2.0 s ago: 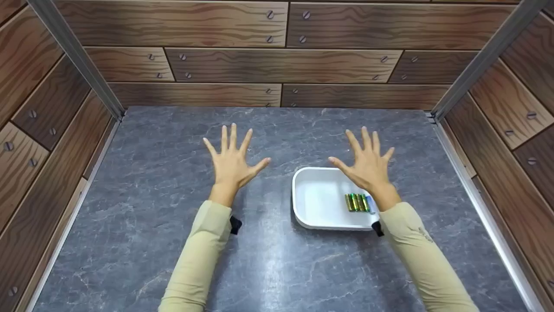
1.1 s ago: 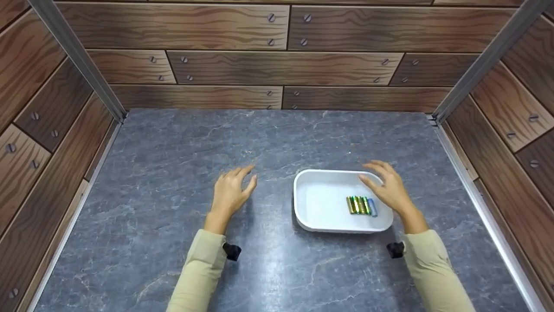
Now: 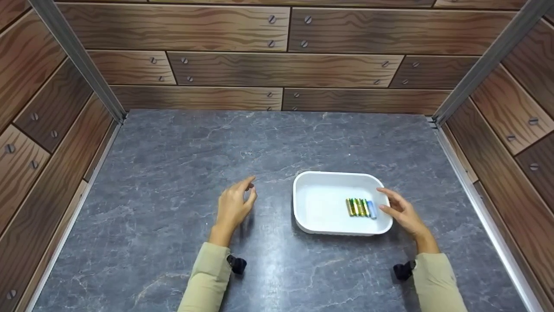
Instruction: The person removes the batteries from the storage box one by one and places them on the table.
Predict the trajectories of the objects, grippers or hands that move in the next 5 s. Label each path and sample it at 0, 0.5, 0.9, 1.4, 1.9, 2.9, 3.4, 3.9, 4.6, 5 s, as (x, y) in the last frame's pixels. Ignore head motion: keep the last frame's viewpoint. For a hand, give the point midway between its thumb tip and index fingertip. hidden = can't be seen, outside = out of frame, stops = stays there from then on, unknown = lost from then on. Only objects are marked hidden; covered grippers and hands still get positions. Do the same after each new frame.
white plastic storage box: (343, 203) (342, 203) (337, 202) (327, 199) (326, 198) (322, 198) stops
green and gold battery: (350, 207) (350, 207) (350, 207) (350, 207) (350, 207) (350, 207) (350, 207) (328, 197) (322, 195) (320, 193)
left hand: (264, 186) (267, 189) (275, 189) (297, 191) (329, 201) (335, 205) (336, 205) (336, 206) (334, 206) (332, 203)
right hand: (384, 200) (386, 203) (382, 203) (371, 198) (370, 198) (366, 200) (365, 200) stops

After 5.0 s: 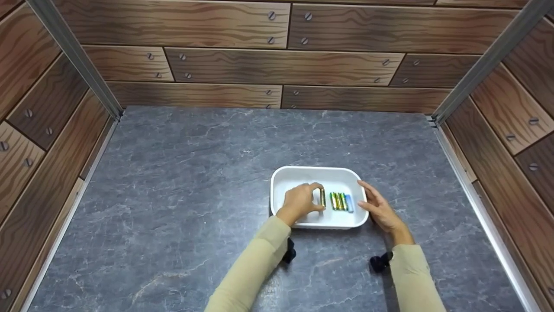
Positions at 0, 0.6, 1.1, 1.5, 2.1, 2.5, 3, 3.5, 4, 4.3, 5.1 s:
green and gold battery: (323, 198) (316, 194) (304, 189) (293, 190) (282, 187) (274, 185) (261, 188) (258, 192) stops
left hand: (331, 202) (324, 198) (313, 193) (302, 193) (292, 190) (283, 189) (272, 192) (270, 196) (269, 200) (269, 200) (272, 186)

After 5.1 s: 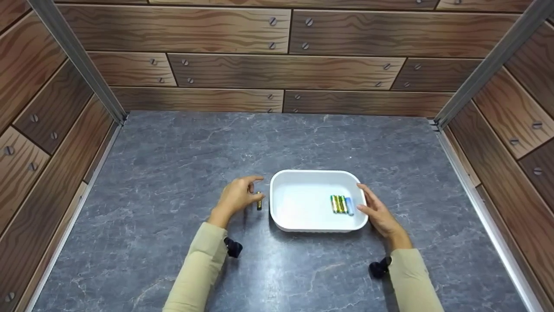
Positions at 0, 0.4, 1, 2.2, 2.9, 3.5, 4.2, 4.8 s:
left hand: (274, 190) (289, 191) (319, 199) (341, 206) (340, 207) (338, 210) (337, 203) (333, 200)

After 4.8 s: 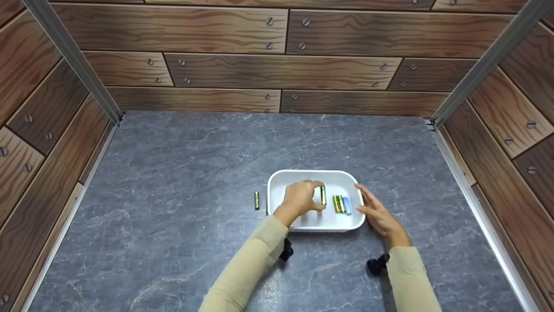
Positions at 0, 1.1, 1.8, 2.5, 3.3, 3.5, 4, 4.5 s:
green and gold battery: (323, 196) (297, 194) (274, 193) (257, 195) (251, 199) stops
left hand: (331, 200) (306, 198) (284, 197) (268, 198) (261, 205) (261, 204) (264, 200) (276, 194)

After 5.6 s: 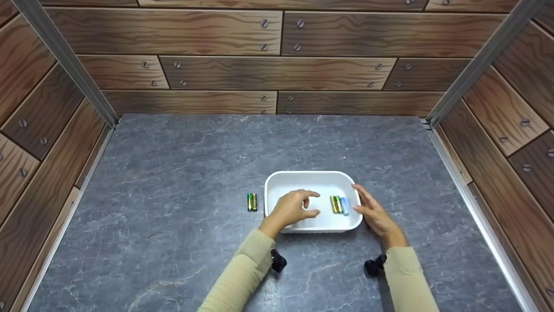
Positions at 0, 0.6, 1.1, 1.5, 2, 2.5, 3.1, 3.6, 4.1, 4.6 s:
green and gold battery: (333, 205) (333, 205) (333, 205) (333, 204) (333, 203) (334, 200) (333, 197) (328, 197) (321, 198) (307, 200)
left hand: (326, 207) (337, 205) (338, 206) (340, 207) (339, 211) (342, 205) (341, 203) (337, 202) (329, 204) (316, 205)

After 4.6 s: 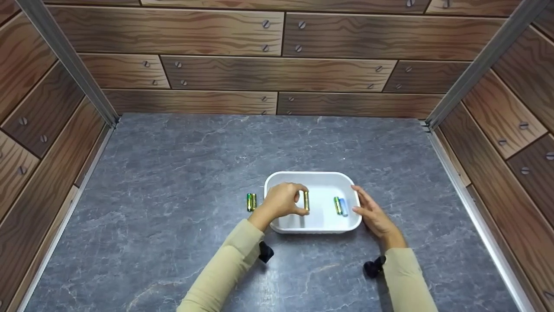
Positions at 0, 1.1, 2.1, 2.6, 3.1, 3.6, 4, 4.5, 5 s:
green and gold battery: (306, 201) (283, 202) (259, 198) (252, 201) (245, 202) stops
left hand: (316, 206) (294, 206) (273, 202) (264, 205) (258, 207) (256, 205) (255, 206) (256, 204) (262, 196)

